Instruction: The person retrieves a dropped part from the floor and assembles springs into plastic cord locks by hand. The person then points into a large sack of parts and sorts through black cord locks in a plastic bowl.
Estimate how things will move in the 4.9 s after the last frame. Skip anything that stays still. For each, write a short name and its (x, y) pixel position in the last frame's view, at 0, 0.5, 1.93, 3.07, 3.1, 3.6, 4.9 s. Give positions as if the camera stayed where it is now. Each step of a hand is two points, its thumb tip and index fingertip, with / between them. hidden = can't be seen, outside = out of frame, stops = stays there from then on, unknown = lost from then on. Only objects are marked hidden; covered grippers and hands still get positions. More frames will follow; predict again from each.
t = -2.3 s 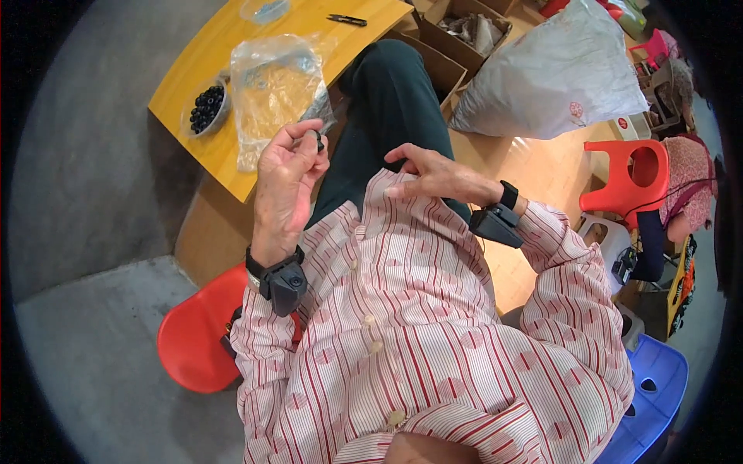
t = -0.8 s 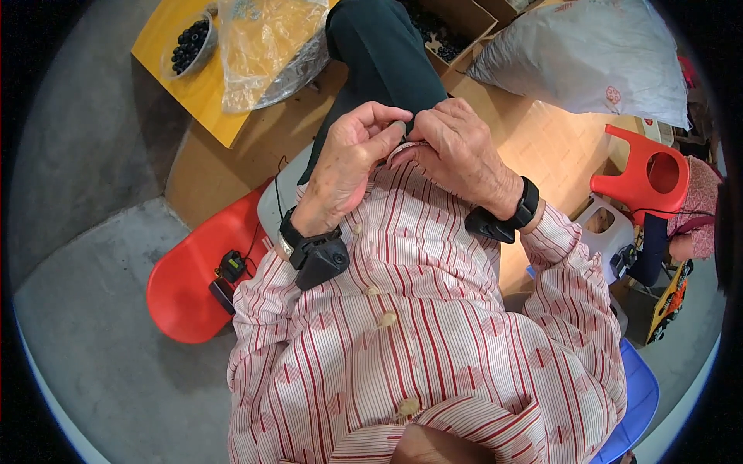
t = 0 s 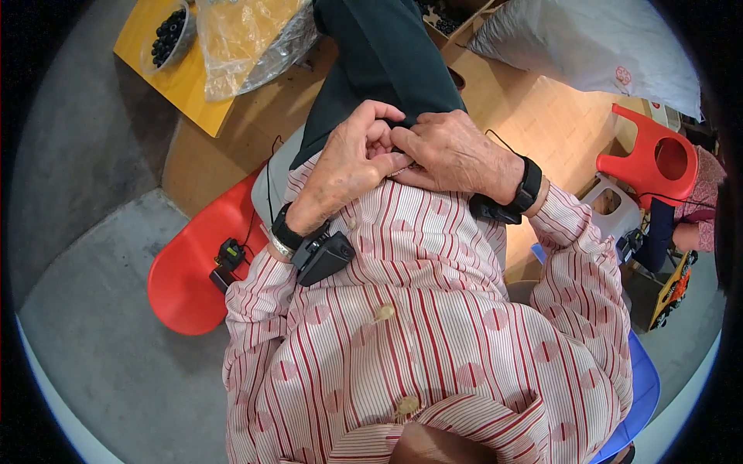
black plastic cord lock: hidden hidden (402, 160) (404, 169) (404, 169) (406, 172) (390, 125)
left hand: (404, 160)/(397, 123) (400, 166)/(396, 130) (394, 176)/(403, 138) (406, 193)/(404, 158) (406, 193)/(404, 159) (407, 194)/(404, 162) (385, 129)/(394, 115)
right hand: (396, 174)/(405, 146) (388, 182)/(413, 159) (388, 176)/(416, 160) (392, 192)/(423, 166) (392, 192)/(423, 166) (393, 188)/(425, 169) (404, 176)/(428, 160)

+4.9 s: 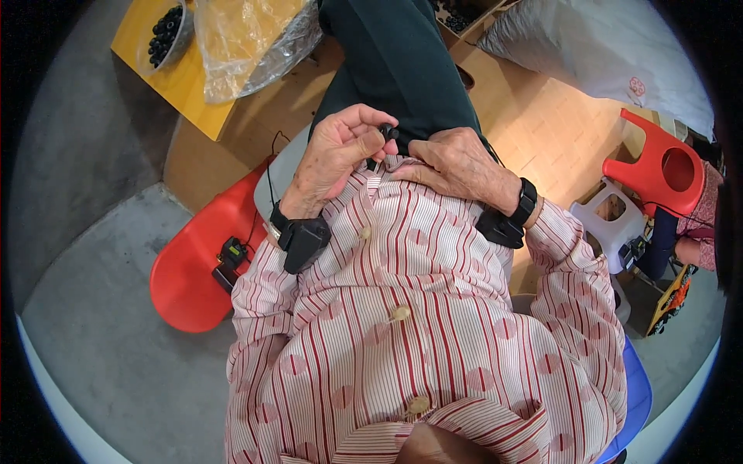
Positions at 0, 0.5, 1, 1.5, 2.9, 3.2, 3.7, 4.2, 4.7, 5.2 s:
black plastic cord lock: (388, 132) (388, 137) (397, 144) (400, 149) hidden hidden hidden hidden hidden hidden
left hand: (381, 137)/(392, 122) (391, 151)/(384, 129) (400, 158)/(392, 143) (403, 164)/(394, 148) outside outside (170, 43)/(161, 38) (163, 39)/(158, 40) (221, 6)/(218, 9) outside/(191, 4)
right hand: (401, 182)/(426, 166) (410, 160)/(418, 151) (412, 150)/(413, 142) (412, 157)/(421, 152) (406, 162)/(409, 159) (409, 160)/(414, 161) (406, 167)/(429, 169) stops

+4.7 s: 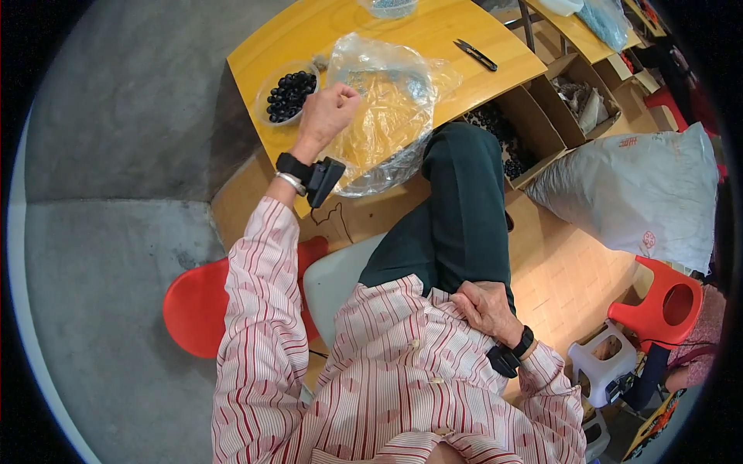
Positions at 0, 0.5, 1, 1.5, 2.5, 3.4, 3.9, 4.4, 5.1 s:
large white woven sack: (633, 191) (633, 191) (633, 191) (647, 199) (605, 225) (584, 277) (602, 282) (595, 279) (593, 266)
left hand: (358, 98)/(352, 98) (339, 72)/(332, 78) (273, 90)/(265, 93) (305, 81)/(301, 74) (556, 285)/(540, 239) (547, 242)/(549, 238) (584, 233)/(583, 231) (578, 222)/(572, 223) (559, 243)/(552, 230)
right hand: (452, 298)/(466, 303) (455, 296)/(467, 303) (485, 267)/(492, 264) (687, 226)/(715, 224) (550, 292)/(550, 276) (499, 296)/(517, 278) (569, 266)/(554, 263) (539, 287)/(535, 280) (569, 284)/(574, 278)

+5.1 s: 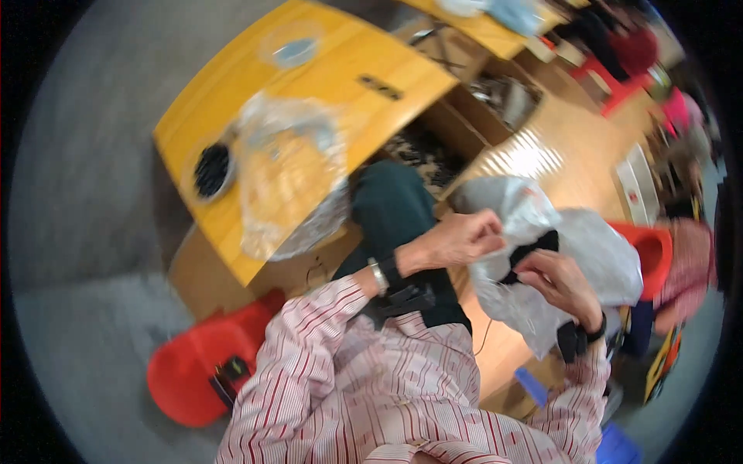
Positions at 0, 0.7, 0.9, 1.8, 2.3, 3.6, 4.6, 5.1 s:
large white woven sack: (543, 255) (513, 264) stops
clear plastic bowl of black cord locks: (212, 171) (212, 171) (213, 168) (199, 189) (216, 181) (345, 201) (367, 217) (325, 226)
left hand: (502, 246)/(493, 234) (202, 190)/(188, 198) (210, 190)/(206, 191) (200, 214)/(188, 206) (210, 213)/(200, 196) (307, 222)/(298, 194) (337, 236)/(329, 206) (300, 249)/(292, 224)
right hand: (523, 279)/(527, 272) (465, 248)/(467, 238) (462, 240)/(465, 233) (431, 245)/(438, 239) (420, 243)/(427, 238) (414, 189)/(410, 167) (418, 203)/(410, 189) (374, 201)/(376, 190)

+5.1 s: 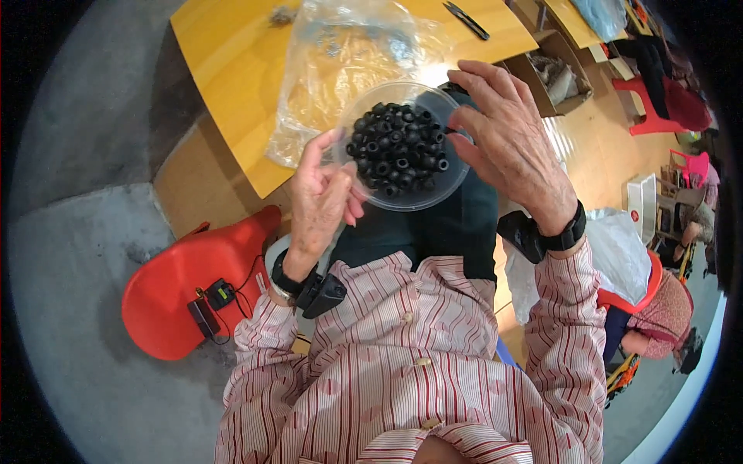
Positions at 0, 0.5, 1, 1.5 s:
clear plastic bowl of black cord locks: (402, 146) (295, 159) (324, 146) (369, 141)
left hand: (351, 166)/(342, 135) (252, 195)/(242, 171) (276, 183)/(262, 153) (321, 171)/(305, 137)
right hand: (463, 133)/(468, 123) (332, 78)/(336, 68) (374, 58)/(365, 44) (388, 99)/(374, 88)

